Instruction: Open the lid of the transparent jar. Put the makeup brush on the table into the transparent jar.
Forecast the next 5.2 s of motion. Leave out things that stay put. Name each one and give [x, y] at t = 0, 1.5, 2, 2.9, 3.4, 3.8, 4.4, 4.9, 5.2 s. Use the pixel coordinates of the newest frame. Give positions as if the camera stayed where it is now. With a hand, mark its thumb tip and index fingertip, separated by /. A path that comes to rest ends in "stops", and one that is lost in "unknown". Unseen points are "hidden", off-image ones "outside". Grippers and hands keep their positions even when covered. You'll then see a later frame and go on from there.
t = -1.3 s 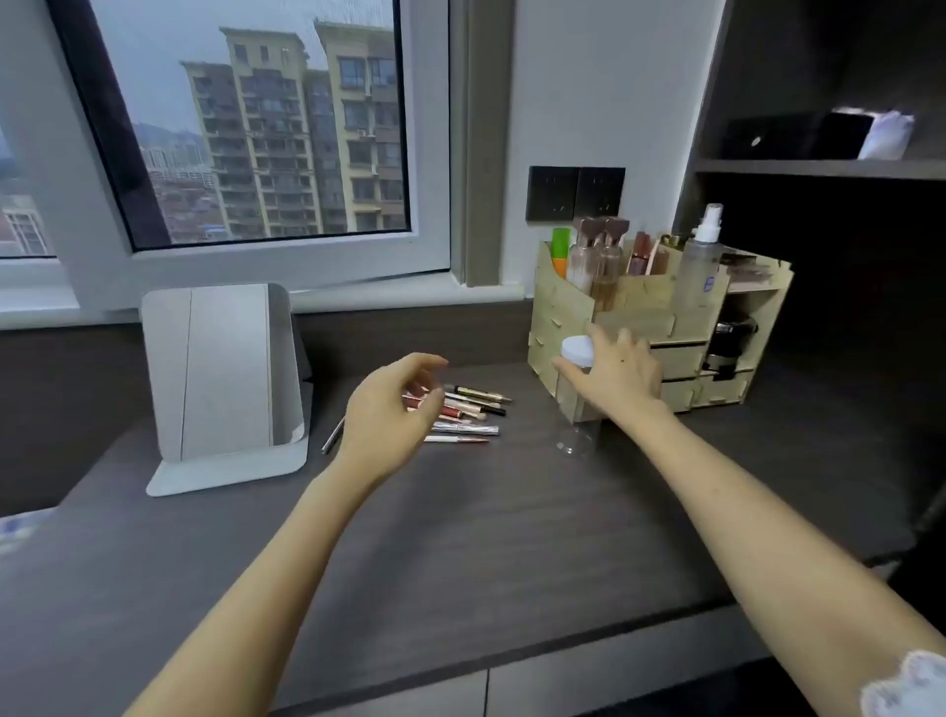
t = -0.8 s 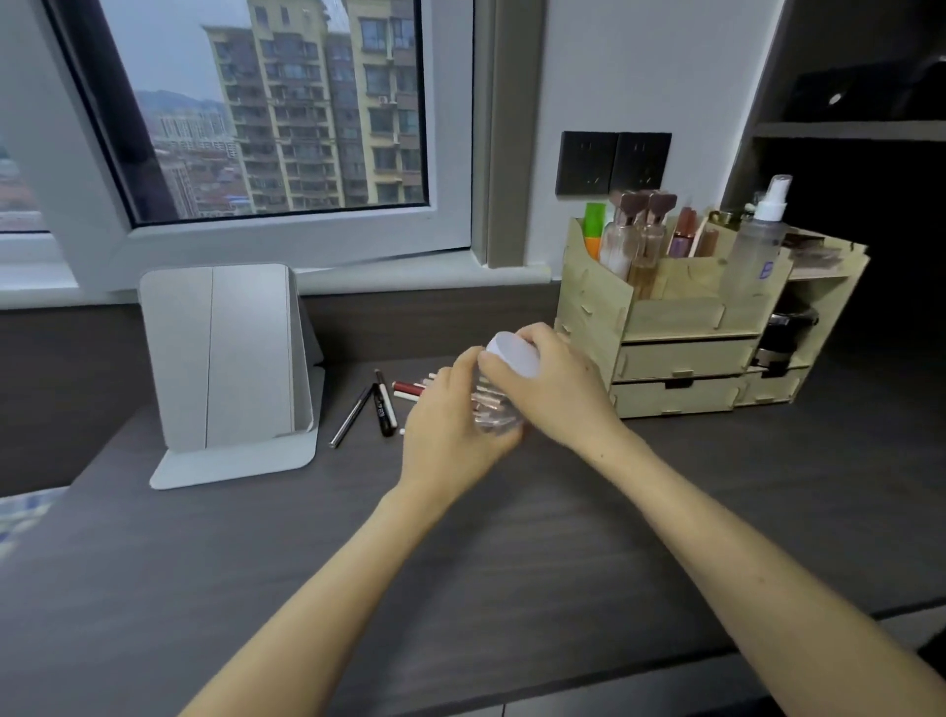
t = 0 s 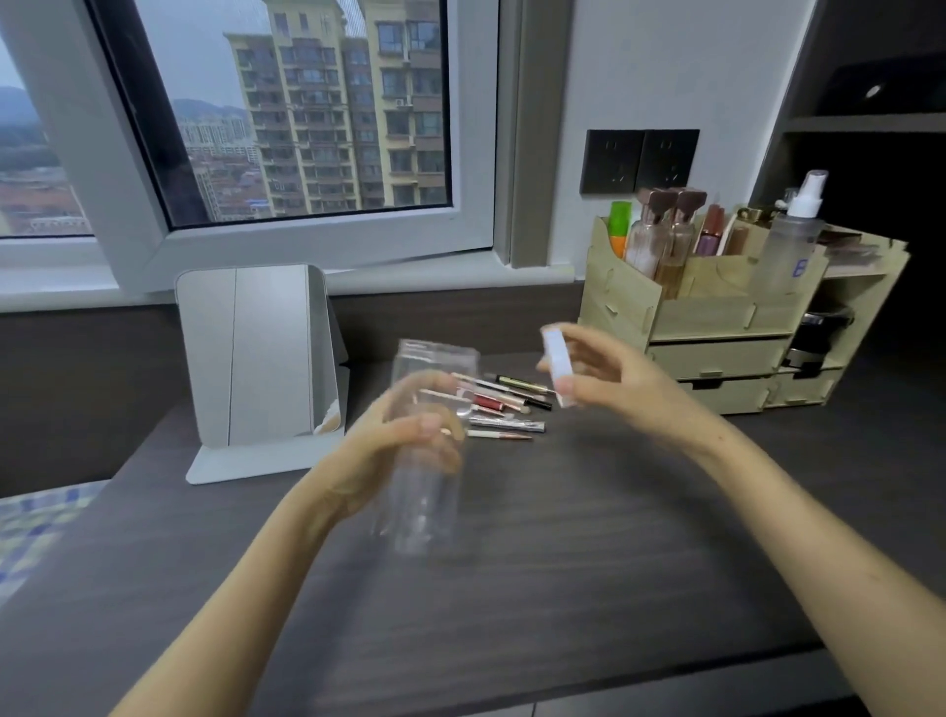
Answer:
transparent plastic jar: [426, 448] [354, 410] [333, 410] [307, 396] [326, 404] [326, 408] [283, 400] [302, 400] [349, 407]
white round jar lid: [557, 365] [595, 449] stops
thick silver makeup pen: [506, 424] [409, 401] [344, 426] hidden hidden hidden hidden hidden hidden
thick black makeup pen: hidden hidden hidden [410, 352] [356, 386] [338, 411] hidden hidden hidden
slim silver makeup pencil: [374, 417] [374, 417] [374, 417] [374, 417] [374, 417] [374, 417] [374, 417] [397, 374] [424, 339]
left hand: [455, 432]/[465, 393] [384, 426]/[343, 375] [365, 427]/[326, 377] [335, 418]/[278, 373] [363, 424]/[313, 371] [363, 423]/[313, 371] [324, 418]/[256, 379] [340, 421]/[279, 378] [377, 432]/[330, 375]
right hand: [548, 389]/[537, 335] [458, 383]/[451, 387] [375, 412]/[369, 427] [419, 360]/[415, 386] [346, 391]/[362, 403] [346, 412]/[349, 410] [367, 397]/[379, 394] [388, 379]/[405, 345] [407, 351]/[442, 284]

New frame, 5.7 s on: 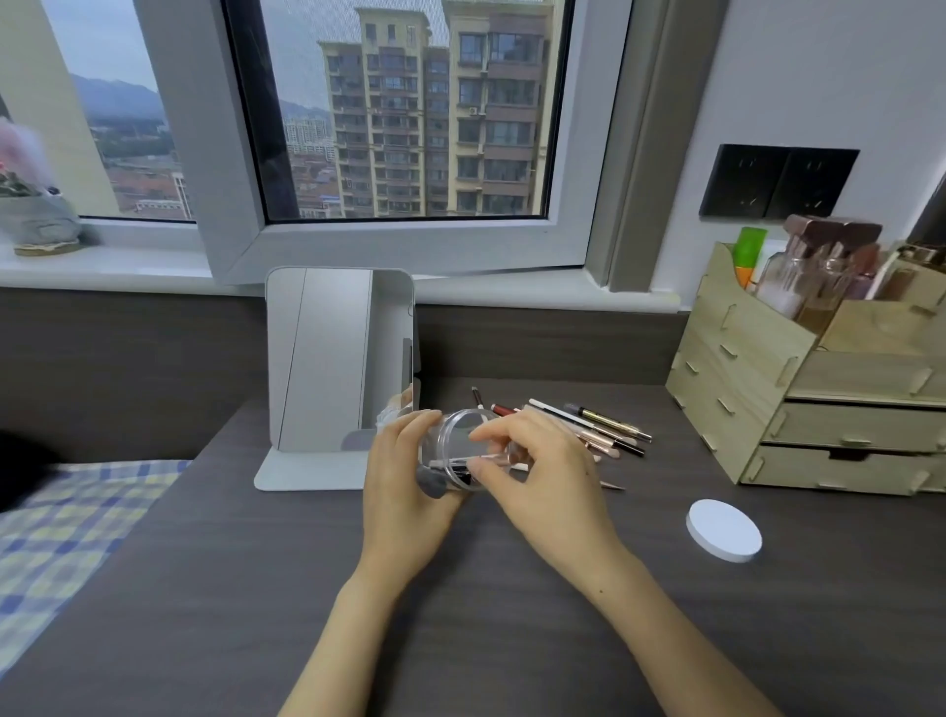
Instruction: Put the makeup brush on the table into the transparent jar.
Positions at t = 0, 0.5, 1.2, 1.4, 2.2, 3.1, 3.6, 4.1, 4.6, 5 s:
slim black makeup pencil: [612, 438] [613, 421] [614, 402] [585, 405] [471, 462] [469, 457] [469, 456] hidden hidden hidden
beige makeup pencil: [566, 423] [566, 423] [566, 423] [566, 423] [566, 423] [566, 423] [580, 405] [504, 440] [453, 447] [445, 444]
red makeup pen with white band: [517, 418] [517, 418] [517, 418] [517, 418] [517, 418] [517, 418] [517, 418] [517, 418] [517, 418] [541, 423]
left hand: [475, 476]/[443, 409] [464, 478]/[432, 412] [466, 482]/[437, 412] [464, 480]/[435, 408] [460, 482]/[444, 415] [456, 481]/[438, 413] [456, 481]/[440, 411] [456, 477]/[438, 410] stops
right hand: [470, 457]/[471, 441] [614, 423]/[600, 429] [665, 432]/[660, 433] [655, 437]/[641, 431] [549, 437]/[546, 461] [604, 442]/[604, 438] [624, 407]/[616, 406] [550, 425]/[542, 426] [564, 416]/[551, 428] [565, 436]/[580, 429]

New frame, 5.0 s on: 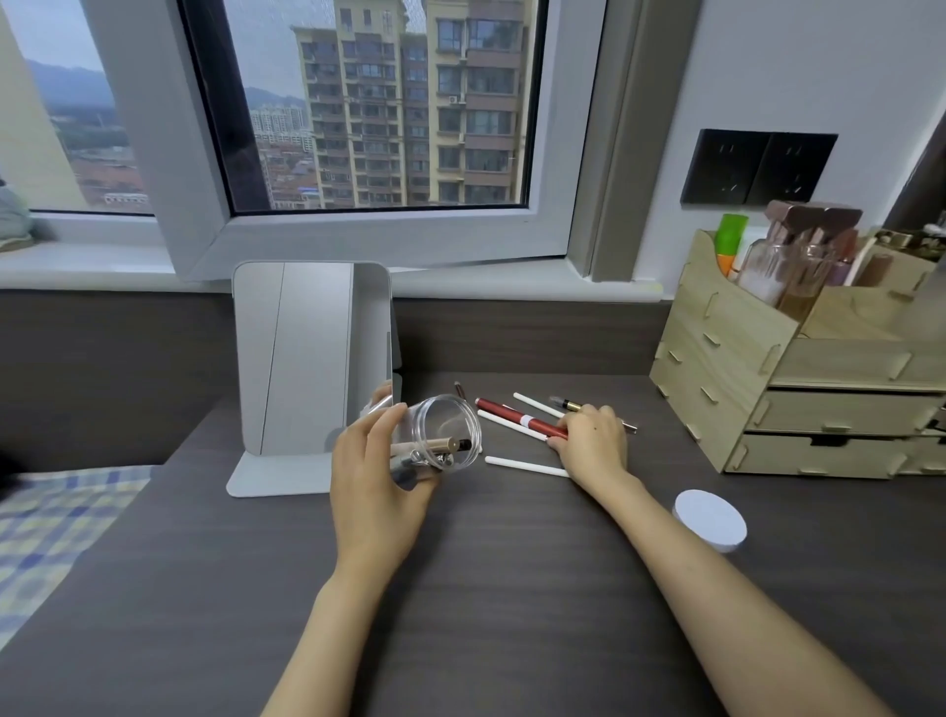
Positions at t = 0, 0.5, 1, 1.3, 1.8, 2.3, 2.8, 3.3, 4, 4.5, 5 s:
transparent plastic jar: [423, 439] [430, 440] [451, 456] [442, 447] [443, 447] [438, 441] [445, 461] [448, 448] [414, 434] [446, 462] [414, 436]
beige makeup pencil: [421, 446] [428, 447] [445, 452] [455, 455] [452, 453] [447, 448] hidden hidden hidden hidden hidden
red makeup pen with white band: [523, 420] [580, 386] [487, 442] [467, 445] [464, 441] [459, 437] [466, 442] [474, 447] hidden hidden hidden
gold makeup pen with dark cap: [590, 412] [590, 412] [590, 412] [590, 412] [590, 413] [578, 393] [470, 464] hidden hidden hidden hidden
white fine-tipped makeup brush: [541, 469] [541, 469] [541, 469] [541, 469] [541, 469] [541, 469] [541, 469] [541, 469] [569, 392] [470, 443] hidden
left hand: [435, 472]/[407, 402] [437, 471]/[410, 403] [457, 484]/[442, 410] [447, 480]/[429, 407] [444, 479]/[426, 407] [442, 475]/[422, 406] [462, 483]/[445, 413] [448, 482]/[428, 411] [430, 468]/[393, 399] [453, 488]/[435, 415] [433, 469]/[392, 400]
right hand: [549, 430]/[564, 422] [626, 387]/[618, 383] [498, 436]/[517, 432] [508, 433]/[498, 430] [628, 415]/[631, 413] [628, 432]/[617, 426] [491, 466]/[490, 462] [556, 427]/[539, 429] [624, 421]/[612, 432] [486, 436]/[515, 441] [476, 417]/[488, 421]

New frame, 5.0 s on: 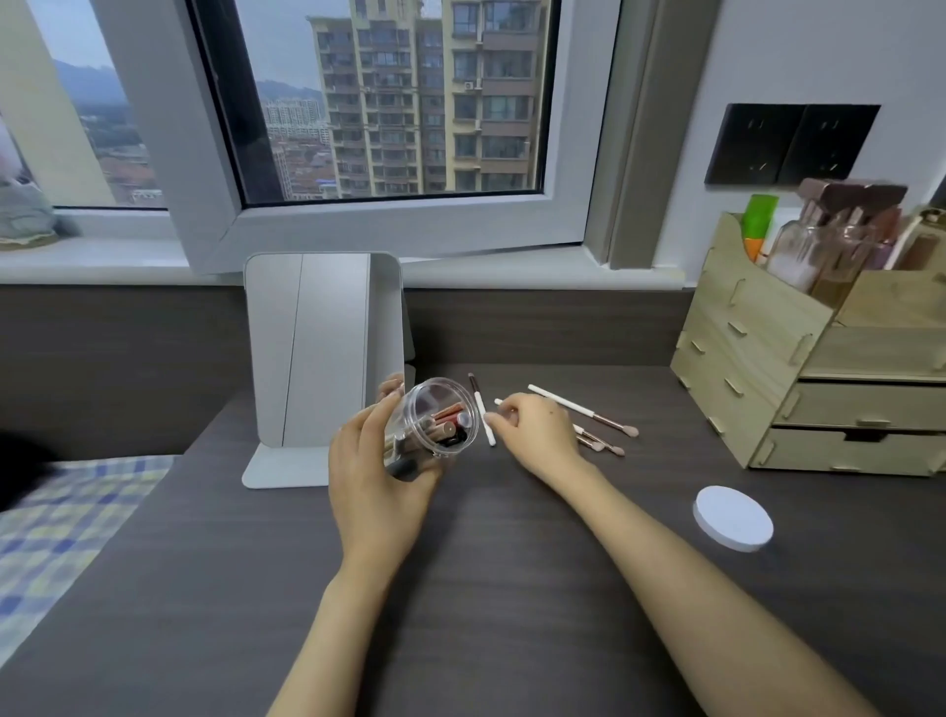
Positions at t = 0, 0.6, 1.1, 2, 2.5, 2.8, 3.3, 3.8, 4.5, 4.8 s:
transparent plastic jar: [424, 429] [431, 432] [445, 439] [444, 429] [459, 439] [463, 440] [459, 435] [459, 437] [451, 432] [452, 431]
white makeup brush with dark bristles: [482, 409] [590, 325] [477, 413] hidden hidden hidden hidden hidden hidden hidden
white and rose-gold makeup brush: [576, 430] [576, 430] [590, 418] [604, 407] [482, 419] hidden hidden hidden hidden hidden
white and rose-gold makeup brush: [582, 409] [582, 409] [582, 409] [582, 409] [582, 409] [580, 410] [579, 410] [540, 396] hidden hidden
white and rose-gold makeup brush: [568, 433] [568, 433] [568, 433] [568, 433] [568, 433] [568, 433] [568, 433] [568, 433] [568, 433] [547, 421]
left hand: [444, 462]/[402, 393] [451, 463]/[404, 395] [478, 471]/[426, 402] [468, 468]/[418, 396] [473, 475]/[432, 401] [483, 478]/[437, 401] [482, 473]/[434, 398] [482, 472]/[433, 398] stops
right hand: [489, 409]/[501, 413] [551, 341]/[554, 334] [470, 406]/[479, 393] [667, 398]/[658, 406] [560, 378]/[549, 398] [512, 392]/[501, 409] [632, 417]/[628, 412] [618, 368]/[605, 369] [567, 410]/[572, 405] [590, 419]/[594, 425]

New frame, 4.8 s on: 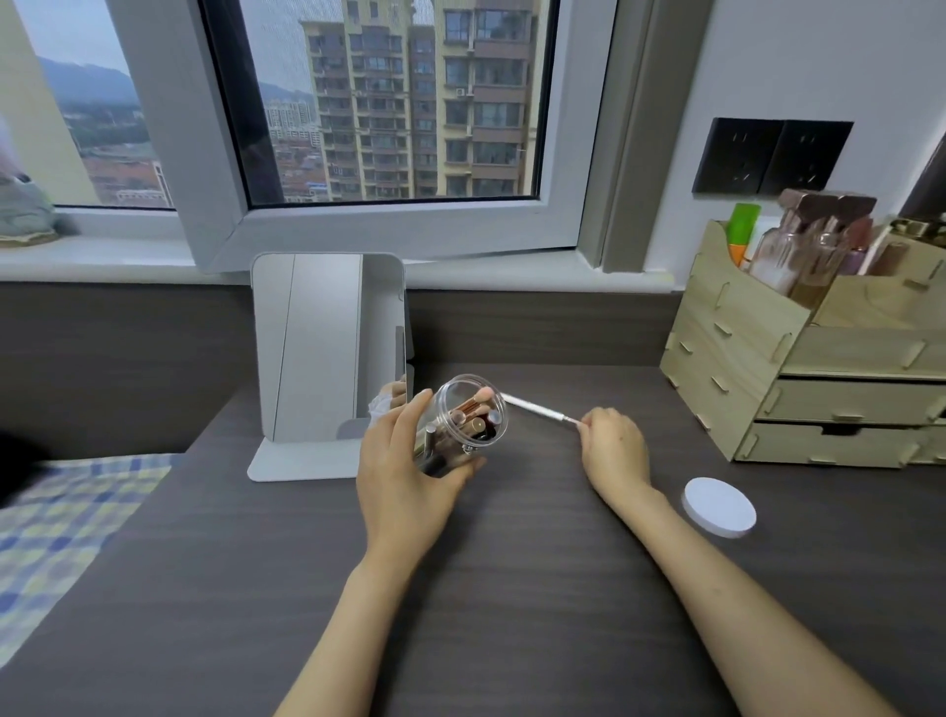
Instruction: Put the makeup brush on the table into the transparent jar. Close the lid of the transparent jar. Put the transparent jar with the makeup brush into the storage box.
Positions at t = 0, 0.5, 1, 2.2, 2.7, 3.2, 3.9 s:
transparent plastic jar: [457, 424] [461, 429] [468, 433] [506, 496] [521, 490] [612, 422] outside
white round jar lid: [718, 506] [718, 506] [718, 506] [584, 440] [605, 429] [670, 357] outside
white and rose-gold makeup brush: [548, 412] [523, 399] hidden hidden hidden hidden hidden
left hand: [480, 460]/[432, 391] [481, 463]/[438, 393] [482, 469]/[443, 394] [562, 520]/[543, 416] [586, 512]/[554, 415] [668, 440]/[614, 387] [828, 299]/[775, 279]
right hand: [585, 415]/[589, 422] [586, 379]/[571, 384] [557, 388]/[544, 390] [565, 460]/[532, 386] [565, 432]/[543, 379] [601, 361]/[628, 311] outside

